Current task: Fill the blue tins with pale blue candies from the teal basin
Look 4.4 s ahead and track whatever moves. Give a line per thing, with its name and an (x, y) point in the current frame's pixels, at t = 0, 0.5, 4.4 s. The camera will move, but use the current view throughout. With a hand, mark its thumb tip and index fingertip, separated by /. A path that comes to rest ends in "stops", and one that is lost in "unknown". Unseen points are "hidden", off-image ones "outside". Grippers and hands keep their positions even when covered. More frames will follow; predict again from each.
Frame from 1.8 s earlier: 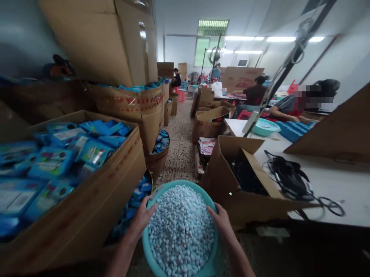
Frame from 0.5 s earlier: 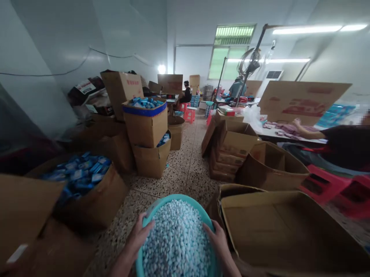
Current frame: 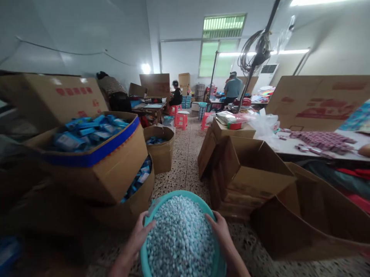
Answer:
teal basin of pale blue candies: (180, 237) (185, 147) (247, 96)
left hand: (155, 218)/(149, 214) (175, 138)/(171, 142) (250, 94)/(250, 95)
right hand: (206, 214)/(206, 213) (198, 140)/(199, 142) unknown

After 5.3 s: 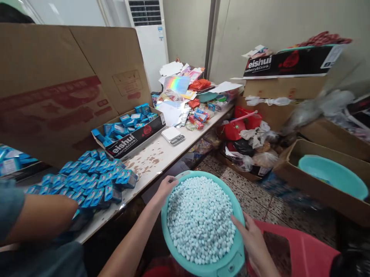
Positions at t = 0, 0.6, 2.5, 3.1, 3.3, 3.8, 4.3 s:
teal basin of pale blue candies: (201, 221) (170, 179) (152, 163) (152, 166) (151, 166) (152, 161) (153, 159)
left hand: (180, 181)/(177, 181) (148, 159)/(146, 160) (132, 146)/(130, 153) (129, 150)/(127, 158) (129, 151)/(127, 158) (135, 145)/(134, 152) (137, 142)/(135, 149)
right hand: (233, 213)/(235, 209) (189, 165)/(192, 163) (193, 171)/(190, 171) (161, 145)/(156, 143) (158, 145)/(156, 145) (150, 140)/(148, 141) (180, 143)/(181, 142)

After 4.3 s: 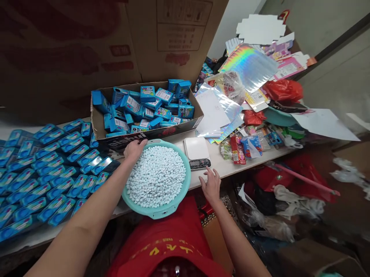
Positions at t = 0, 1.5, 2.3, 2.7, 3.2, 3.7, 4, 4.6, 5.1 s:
blue candy tin: hidden hidden (198, 164) (211, 194) (208, 181) (201, 181) (207, 176) (172, 185) (174, 179)
handful of pale blue candies: hidden hidden hidden hidden hidden (161, 170) (153, 166) (157, 176) (163, 172)
left hand: (146, 139)/(141, 145) (166, 171)/(163, 163) (161, 163)/(160, 161) (163, 167)/(162, 164) (169, 171)/(165, 161) (163, 166)/(162, 166) (159, 161)/(158, 164) (157, 161)/(152, 165) (163, 153)/(162, 160)
right hand: (202, 176)/(203, 173) (168, 130)/(168, 125) (200, 164)/(199, 162) (212, 190)/(213, 190) (209, 186)/(209, 179) (200, 180)/(205, 177) (204, 175)/(208, 170) (165, 188)/(168, 178) (169, 183)/(171, 173)

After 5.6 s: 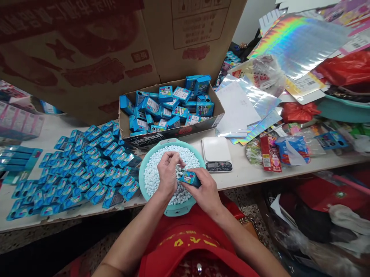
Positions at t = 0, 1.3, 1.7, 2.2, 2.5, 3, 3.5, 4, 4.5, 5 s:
blue candy tin: (190, 179) (201, 180) (200, 177) (185, 180) (185, 178) (186, 177) (186, 176) (186, 176) (186, 175) (185, 173)
handful of pale blue candies: hidden hidden (181, 166) (171, 170) (171, 168) (174, 168) (175, 168) (175, 168) (175, 169) hidden
left hand: (179, 153)/(178, 157) (191, 163)/(189, 158) (183, 162)/(183, 164) (169, 155)/(170, 161) (171, 154)/(172, 159) (173, 148)/(173, 158) (173, 145)/(173, 156) stops
right hand: (183, 181)/(186, 172) (199, 185)/(202, 175) (197, 182)/(201, 173) (180, 182)/(181, 173) (181, 181)/(182, 172) (180, 179)/(183, 169) (181, 177)/(183, 167) (181, 177)/(183, 168) (182, 179)/(185, 169) (181, 176)/(185, 167)

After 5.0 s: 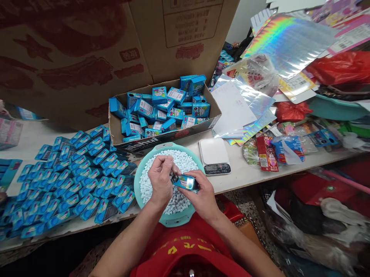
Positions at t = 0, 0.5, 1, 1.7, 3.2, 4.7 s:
blue candy tin: (184, 182) (185, 181) (225, 159) (222, 149) stops
blue candy tin: (169, 125) (169, 125) (169, 125) (168, 121) (213, 201) (187, 181)
handful of pale blue candies: hidden hidden hidden hidden (168, 163) (173, 173)
left hand: (172, 155)/(172, 164) (171, 158)/(172, 162) (169, 152)/(167, 151) (167, 130)/(165, 121) (174, 161)/(173, 162) (172, 154)/(173, 161)
right hand: (180, 186)/(184, 176) (180, 186)/(184, 175) (223, 162)/(229, 156) (233, 163)/(228, 161) (232, 175)/(202, 175) (182, 183)/(186, 176)

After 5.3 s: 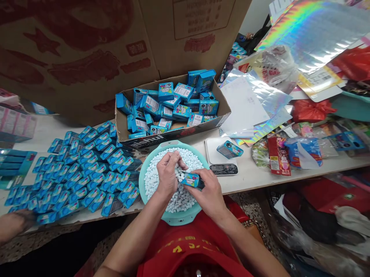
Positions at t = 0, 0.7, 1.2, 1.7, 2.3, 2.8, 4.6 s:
blue candy tin: (191, 181) (194, 180) (204, 192) (207, 183) (192, 185) (195, 184) (237, 186)
handful of pale blue candies: hidden hidden hidden (180, 164) (177, 175) (183, 176) hidden
left hand: (179, 152)/(181, 162) (185, 156)/(185, 161) (186, 161)/(184, 157) (184, 162)/(183, 162) (176, 160)/(177, 164) (181, 158)/(181, 162) unknown
right hand: (187, 183)/(191, 175) (189, 183)/(193, 175) (202, 195)/(206, 184) (204, 187)/(209, 178) (187, 189)/(192, 181) (190, 187)/(195, 180) (234, 188)/(241, 182)

